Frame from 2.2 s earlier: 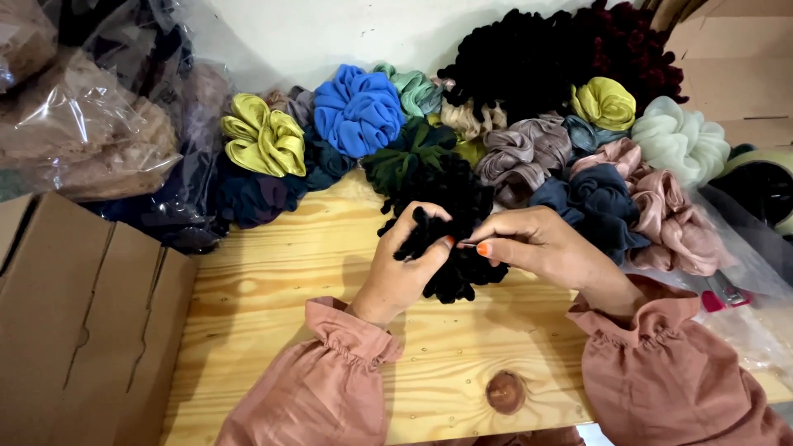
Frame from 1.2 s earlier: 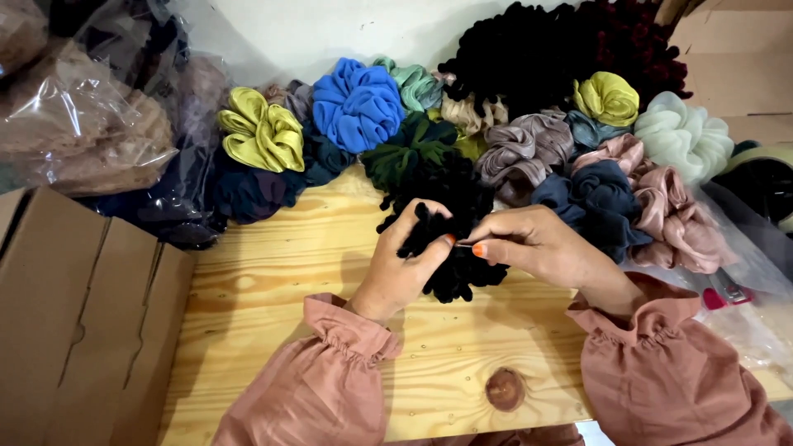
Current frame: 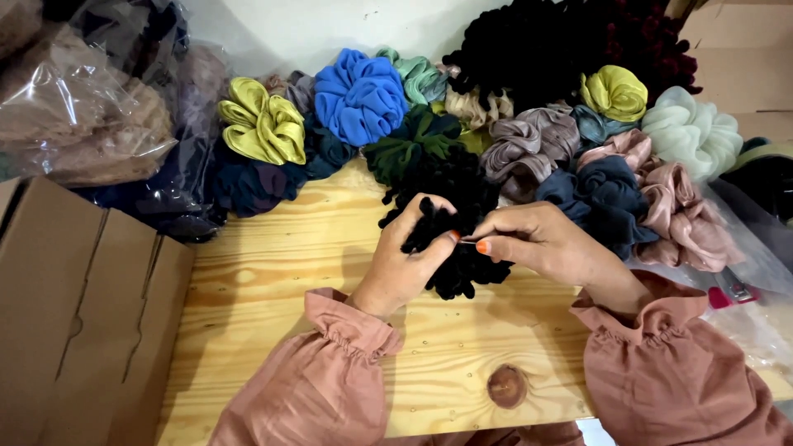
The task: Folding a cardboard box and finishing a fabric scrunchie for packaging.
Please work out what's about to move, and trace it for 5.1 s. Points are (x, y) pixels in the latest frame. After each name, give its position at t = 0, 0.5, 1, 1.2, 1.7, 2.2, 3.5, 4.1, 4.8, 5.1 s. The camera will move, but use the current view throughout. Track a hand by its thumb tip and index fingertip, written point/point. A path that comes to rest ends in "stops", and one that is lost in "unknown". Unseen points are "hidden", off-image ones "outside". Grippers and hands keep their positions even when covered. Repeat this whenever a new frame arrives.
black fuzzy scrunchie: (455, 248) (454, 249) (453, 249) (453, 249) (453, 249) (453, 249) (455, 249) (448, 233) (439, 234) (441, 234)
small metal pin tool: (468, 242) (469, 242) (468, 242) (468, 242) (468, 243) (467, 244) (468, 236) (449, 208) (440, 228) (441, 218)
left hand: (452, 232)/(451, 210) (452, 232)/(452, 212) (453, 235)/(454, 213) (452, 236)/(452, 213) (453, 234)/(451, 212) (452, 233)/(452, 210) (441, 232)/(448, 199) (420, 229)/(414, 178) (424, 200)/(418, 204) (428, 217)/(417, 205)
right hand: (480, 241)/(473, 251) (480, 244)/(474, 252) (478, 243)/(470, 250) (478, 244)/(471, 252) (478, 246)/(469, 251) (477, 244)/(472, 252) (480, 236)/(485, 258) (460, 207)/(441, 206) (449, 227)/(430, 229) (452, 210)/(435, 219)

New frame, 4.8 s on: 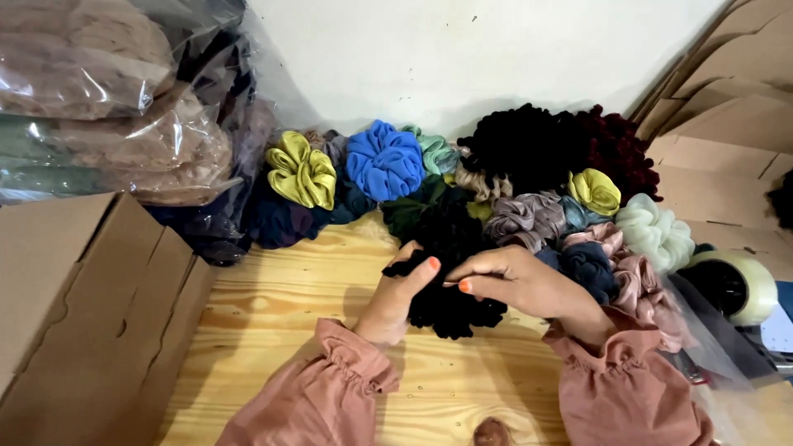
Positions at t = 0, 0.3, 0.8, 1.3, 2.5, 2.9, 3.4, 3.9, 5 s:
small metal pin tool: (452, 284) (452, 275) (454, 270) (460, 269) (455, 275) (457, 273) (457, 271) (458, 283) (461, 274)
left hand: (439, 258)/(433, 260) (438, 273)/(429, 261) (438, 280)/(436, 255) (439, 287)/(441, 253) (436, 270)/(429, 253) stops
right hand: (461, 284)/(444, 284) (463, 270)/(447, 275) (462, 269)/(454, 278) (467, 263)/(449, 264) (462, 273)/(464, 290) (466, 272)/(450, 269) (470, 270)/(450, 270) (462, 283)/(448, 282) (468, 275)/(474, 297)

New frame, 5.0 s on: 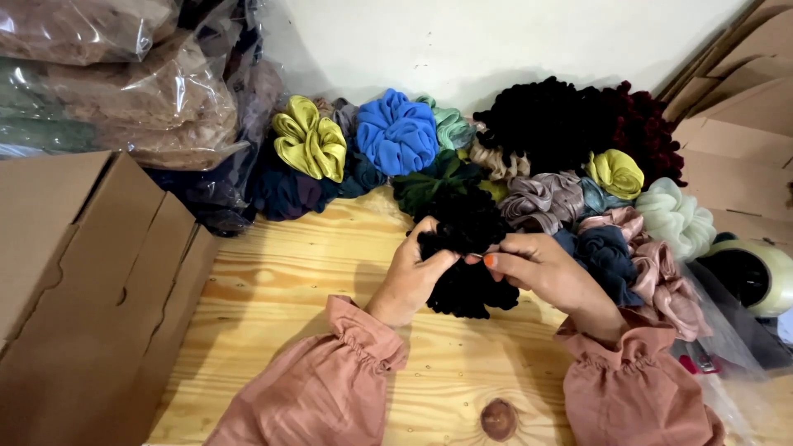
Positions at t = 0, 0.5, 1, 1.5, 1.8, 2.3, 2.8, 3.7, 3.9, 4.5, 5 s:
left hand: (455, 251)/(450, 243) (462, 251)/(451, 246) (466, 250)/(454, 244) (454, 246)/(452, 237) (454, 245)/(451, 237) (455, 243)/(455, 226) (478, 252)/(462, 233) (460, 247)/(452, 238) stops
right hand: (485, 256)/(490, 279) (483, 260)/(489, 281) (482, 272)/(482, 284) (484, 260)/(477, 270) (489, 256)/(467, 250) (492, 256)/(470, 252) (487, 257)/(467, 251) (486, 257)/(467, 253) (483, 257)/(464, 252) (487, 260)/(468, 255) (491, 256)/(471, 253)

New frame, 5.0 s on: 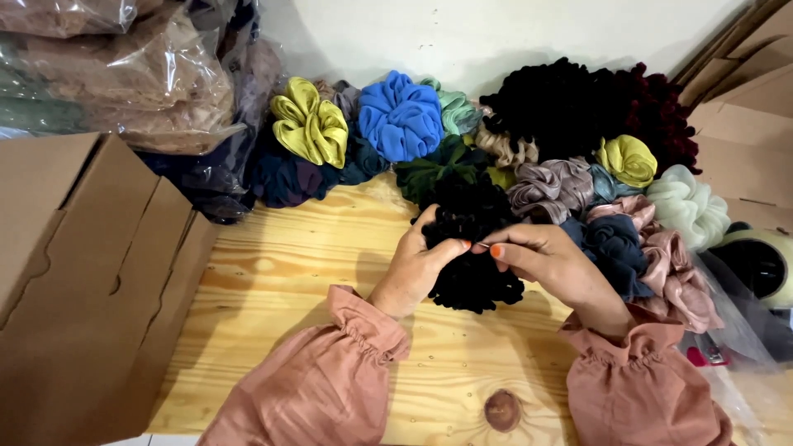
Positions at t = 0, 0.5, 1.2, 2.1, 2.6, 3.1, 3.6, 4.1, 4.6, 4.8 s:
small metal pin tool: (483, 245) (484, 246) (483, 255) (513, 251) (498, 254) (496, 251) (496, 256) (496, 257) (513, 248) (497, 252)
left hand: (465, 238)/(461, 225) (465, 245)/(462, 228) (454, 238)/(449, 228) (469, 264)/(476, 245) (475, 246)/(477, 255) (471, 254)/(460, 236) (474, 261)/(468, 206) (464, 255)/(466, 223) (461, 255)/(458, 235) (461, 254)/(476, 223)
right hand: (498, 246)/(477, 243) (497, 245)/(478, 244) (489, 263)/(488, 273) (524, 252)/(502, 251) (509, 256)/(490, 249) (503, 255)/(490, 253) (506, 257)/(490, 255) (505, 260)/(490, 259) (522, 252)/(502, 247) (507, 256)/(490, 251)

